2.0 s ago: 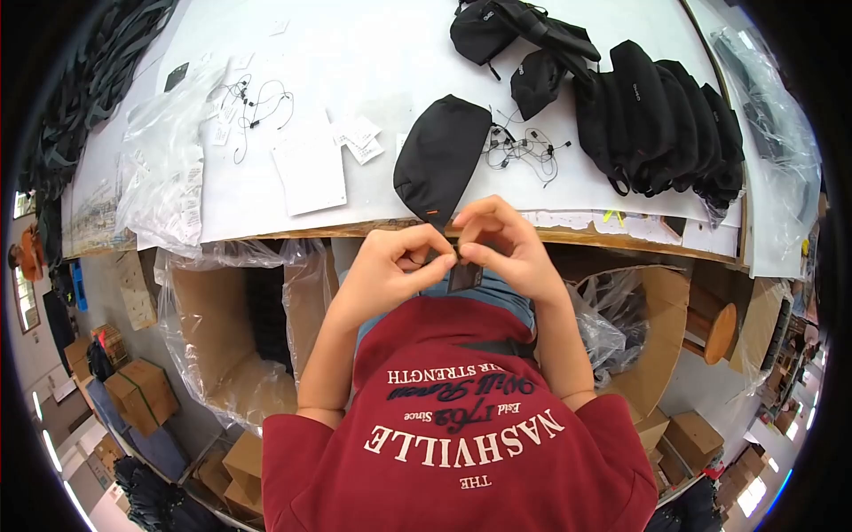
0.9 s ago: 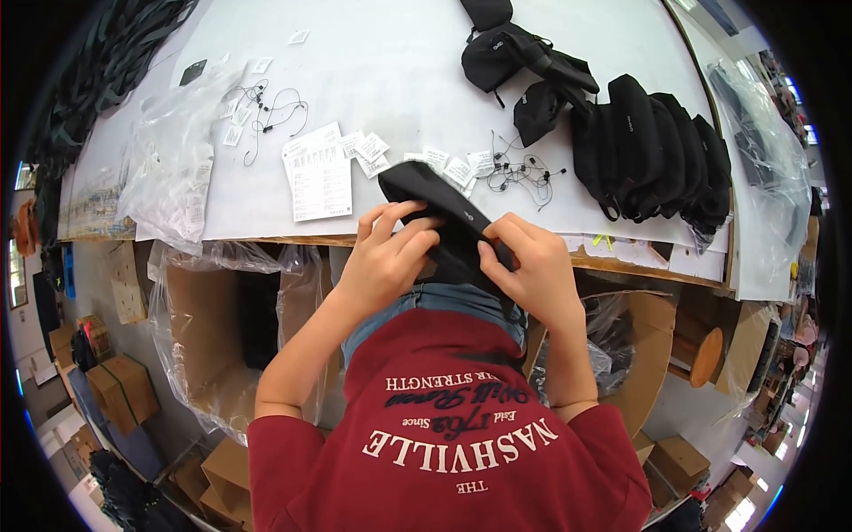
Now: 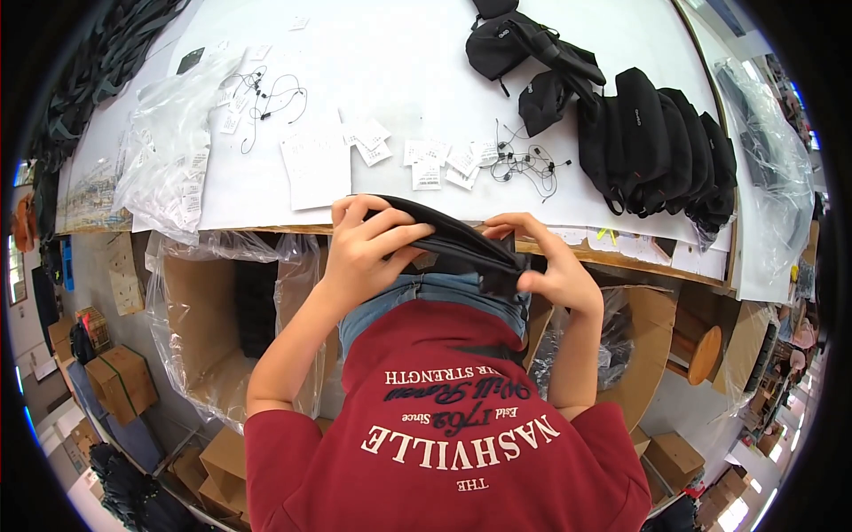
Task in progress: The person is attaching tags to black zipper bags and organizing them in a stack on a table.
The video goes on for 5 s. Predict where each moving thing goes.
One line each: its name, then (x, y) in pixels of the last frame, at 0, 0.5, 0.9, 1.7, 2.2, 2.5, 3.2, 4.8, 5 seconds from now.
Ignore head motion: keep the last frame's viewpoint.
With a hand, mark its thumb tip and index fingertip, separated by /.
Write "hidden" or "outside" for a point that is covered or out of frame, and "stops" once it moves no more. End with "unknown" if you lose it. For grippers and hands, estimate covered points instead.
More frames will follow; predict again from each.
black zipper pouch: (442, 239) (400, 218) (394, 226) (438, 254) (446, 265) (445, 254) (435, 270) (453, 249) (450, 249)
black and white hang tag: (498, 282) (480, 296) (543, 227) (554, 184) (556, 185) (561, 189) (434, 251) hidden hidden
small white sachet: hidden hidden hidden hidden hidden hidden (427, 174) (434, 171) (459, 235)
left hand: (413, 251)/(423, 232) (387, 230)/(381, 216) (375, 215)/(362, 216) (413, 253)/(390, 254) (427, 272)/(404, 269) (424, 270)/(401, 263) (416, 281)/(419, 268) (420, 182)/(415, 169) (444, 224)/(439, 209)
right hand: (499, 276)/(494, 232) (480, 288)/(485, 267) (553, 216)/(552, 215) (554, 182)/(530, 173) (570, 181)/(551, 181) (573, 186)/(564, 202) (463, 263)/(463, 248) (488, 278)/(483, 263) (486, 270)/(484, 255)

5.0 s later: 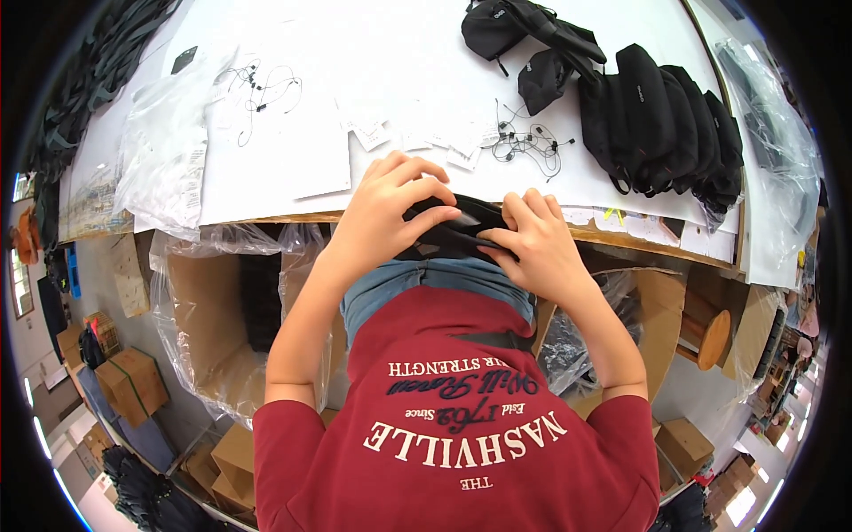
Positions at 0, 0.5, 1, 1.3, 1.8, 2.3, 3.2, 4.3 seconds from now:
black zipper pouch: (453, 231) (418, 197) (408, 178) (408, 178) (407, 180) (420, 186) (457, 229) (395, 186)
left hand: (445, 207)/(439, 191) (407, 202)/(410, 184) (365, 171)/(377, 160) (376, 176)/(374, 156) (385, 181)/(397, 167) (423, 194)/(413, 170) (456, 232)/(461, 205) (388, 174)/(403, 167)
right hand: (491, 252)/(488, 237) (450, 242)/(454, 222) (500, 225)/(487, 205) (467, 241)/(475, 220) (464, 234)/(473, 225) (503, 218)/(503, 200) (510, 183)/(511, 176) (456, 268)/(448, 244)

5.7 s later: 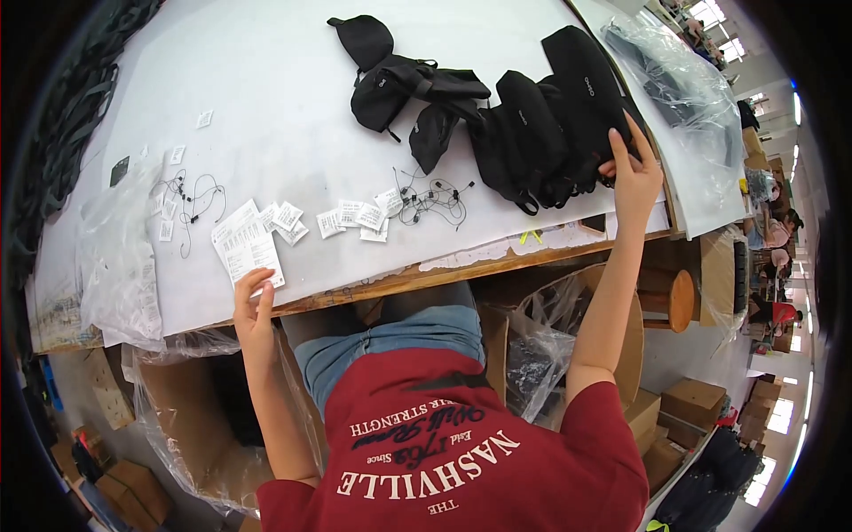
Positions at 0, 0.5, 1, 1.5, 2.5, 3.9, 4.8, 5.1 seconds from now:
black zipper pouch: (587, 90) (568, 107) (558, 131) stops
black and white hang tag: (254, 255) (254, 255) (249, 261) (250, 283) (338, 308) (386, 297) (450, 270) (448, 272)
black zipper pouch: (433, 136) (433, 136) (433, 136) (433, 136) (433, 136) (433, 136) (433, 136) (419, 147)
black tag string: hidden hidden hidden (467, 213) (380, 278) (387, 269) (457, 252) (456, 264)
left hand: (270, 287)/(271, 272) (246, 267)/(208, 262) (233, 268)/(216, 269) (238, 276)/(228, 266) (356, 300)/(350, 284) (377, 265)/(377, 262) (542, 155)/(533, 125) (453, 152)/(469, 115)
right hand: (606, 134)/(615, 114) (592, 133)/(597, 117) (473, 216)/(476, 209) (465, 229)/(469, 224) (401, 278)/(403, 241) (401, 290)/(405, 294) (462, 269)/(461, 274) (455, 275)/(456, 280)

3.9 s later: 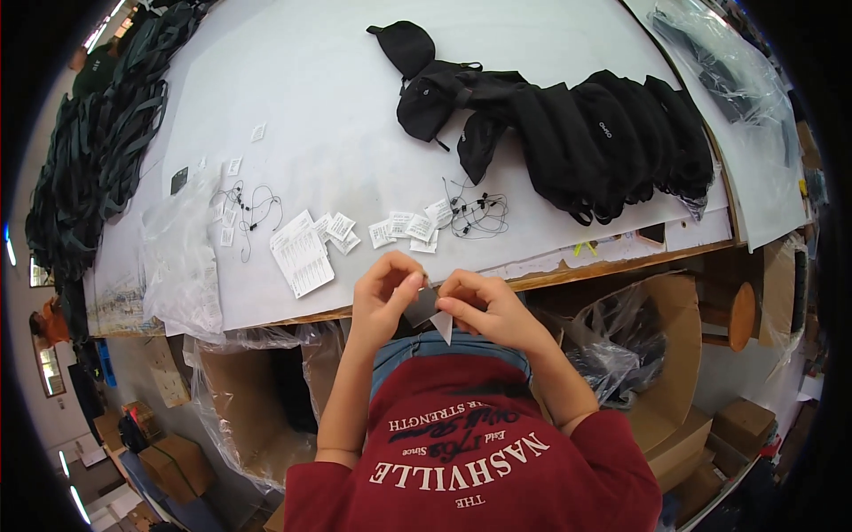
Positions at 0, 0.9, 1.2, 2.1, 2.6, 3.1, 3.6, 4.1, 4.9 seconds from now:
black and white hang tag: (426, 311) (497, 283) (494, 285) (450, 293) (458, 289) (446, 279) (443, 272) (449, 292) (449, 289)
black zipper pouch: (479, 144) (479, 144) (465, 157) (415, 208) (415, 217) (409, 224) (402, 229) stops
black zipper pouch: (425, 108) (425, 108) (425, 108) (348, 234) (344, 249) stops
black zipper pouch: (498, 90) (498, 90) (496, 89) (413, 167) (400, 177) stops
black tag string: (430, 283) (505, 265) (504, 276) (459, 272) (443, 264) (427, 269) (428, 288) (455, 306) (448, 310)
left hand: (420, 279)/(422, 275) (594, 161)/(583, 128) (505, 159)/(517, 120) (402, 244)/(420, 211) (425, 263)/(424, 253) (411, 275)/(408, 269) (424, 294)/(423, 294) (447, 314)/(444, 312) (444, 318)/(438, 316)
right hand: (441, 304)/(447, 307) (509, 282)/(509, 287) (502, 288)/(503, 293) (461, 289)/(463, 292) (453, 270)/(456, 266) (443, 283)/(444, 275) (469, 272)/(469, 263) (457, 289)/(463, 272) (450, 300)/(459, 289)

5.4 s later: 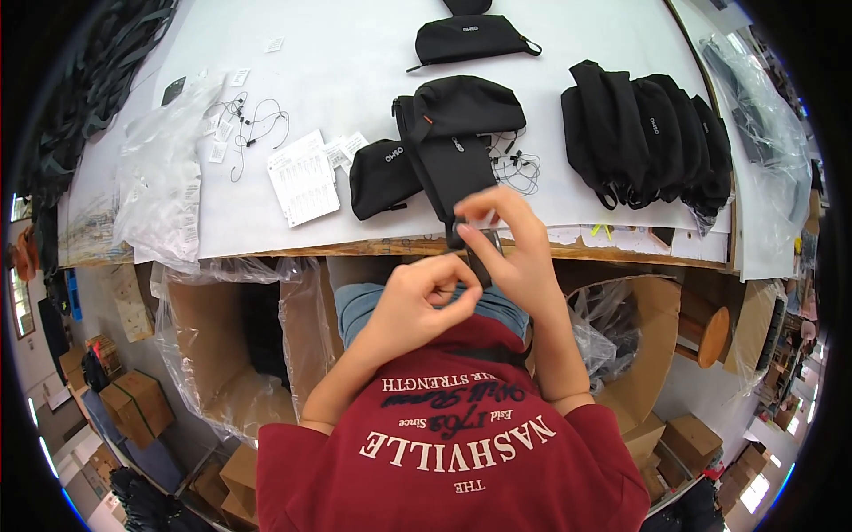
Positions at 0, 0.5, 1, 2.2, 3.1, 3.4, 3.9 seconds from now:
black and white hang tag: (482, 259) (491, 277) (489, 303) hidden hidden (489, 280) (566, 245)
black zipper pouch: (454, 166) (460, 156) (432, 227) (428, 266) (423, 277) (407, 277) (393, 282)
small white sachet: hidden hidden (454, 185) (453, 167) hidden hidden hidden
left hand: (473, 297)/(465, 292) (458, 255)/(461, 227) (413, 246)/(427, 230) (415, 290)/(408, 279) (406, 305)/(408, 291) (391, 302)/(386, 290) (384, 303)/(372, 298)
right hand: (463, 234)/(465, 209) (512, 187)/(512, 179) (501, 242)/(495, 230) (470, 178)/(467, 163) (482, 324)/(479, 250) (483, 294)/(490, 275) (563, 251)/(568, 245)

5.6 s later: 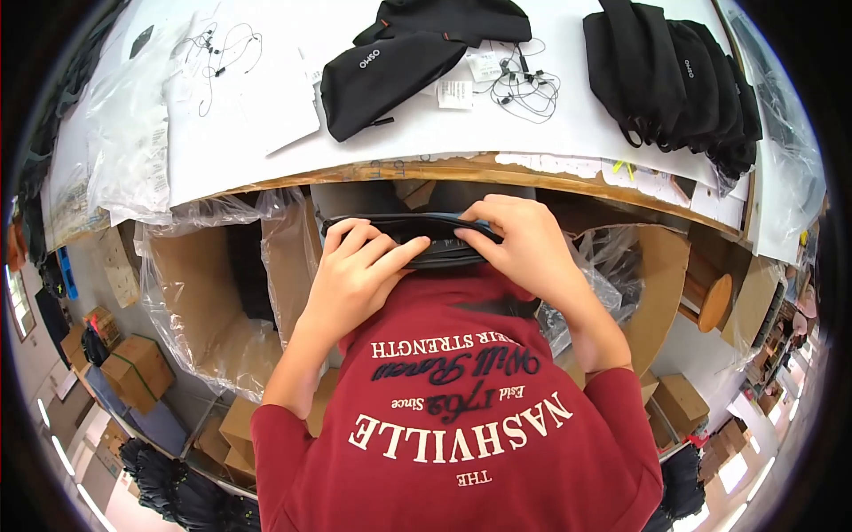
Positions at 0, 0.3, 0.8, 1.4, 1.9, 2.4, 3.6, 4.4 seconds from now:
black zipper pouch: (419, 241) (419, 233) (402, 196) (393, 172) (445, 210) (450, 220) (386, 142) (438, 203)
left hand: (401, 273)/(417, 253) (389, 267)/(416, 244) (394, 225)/(401, 198) (381, 176)/(381, 154) (429, 204)/(436, 168) (439, 206)/(447, 170) (348, 122)/(368, 109) (381, 212)/(363, 160)
right hand: (466, 232)/(468, 215) (460, 231)/(467, 224) (443, 242)/(452, 223) (457, 228)/(465, 226) (493, 147)/(479, 122) (501, 145)/(514, 142) (442, 243)/(432, 186) (501, 194)/(499, 158)

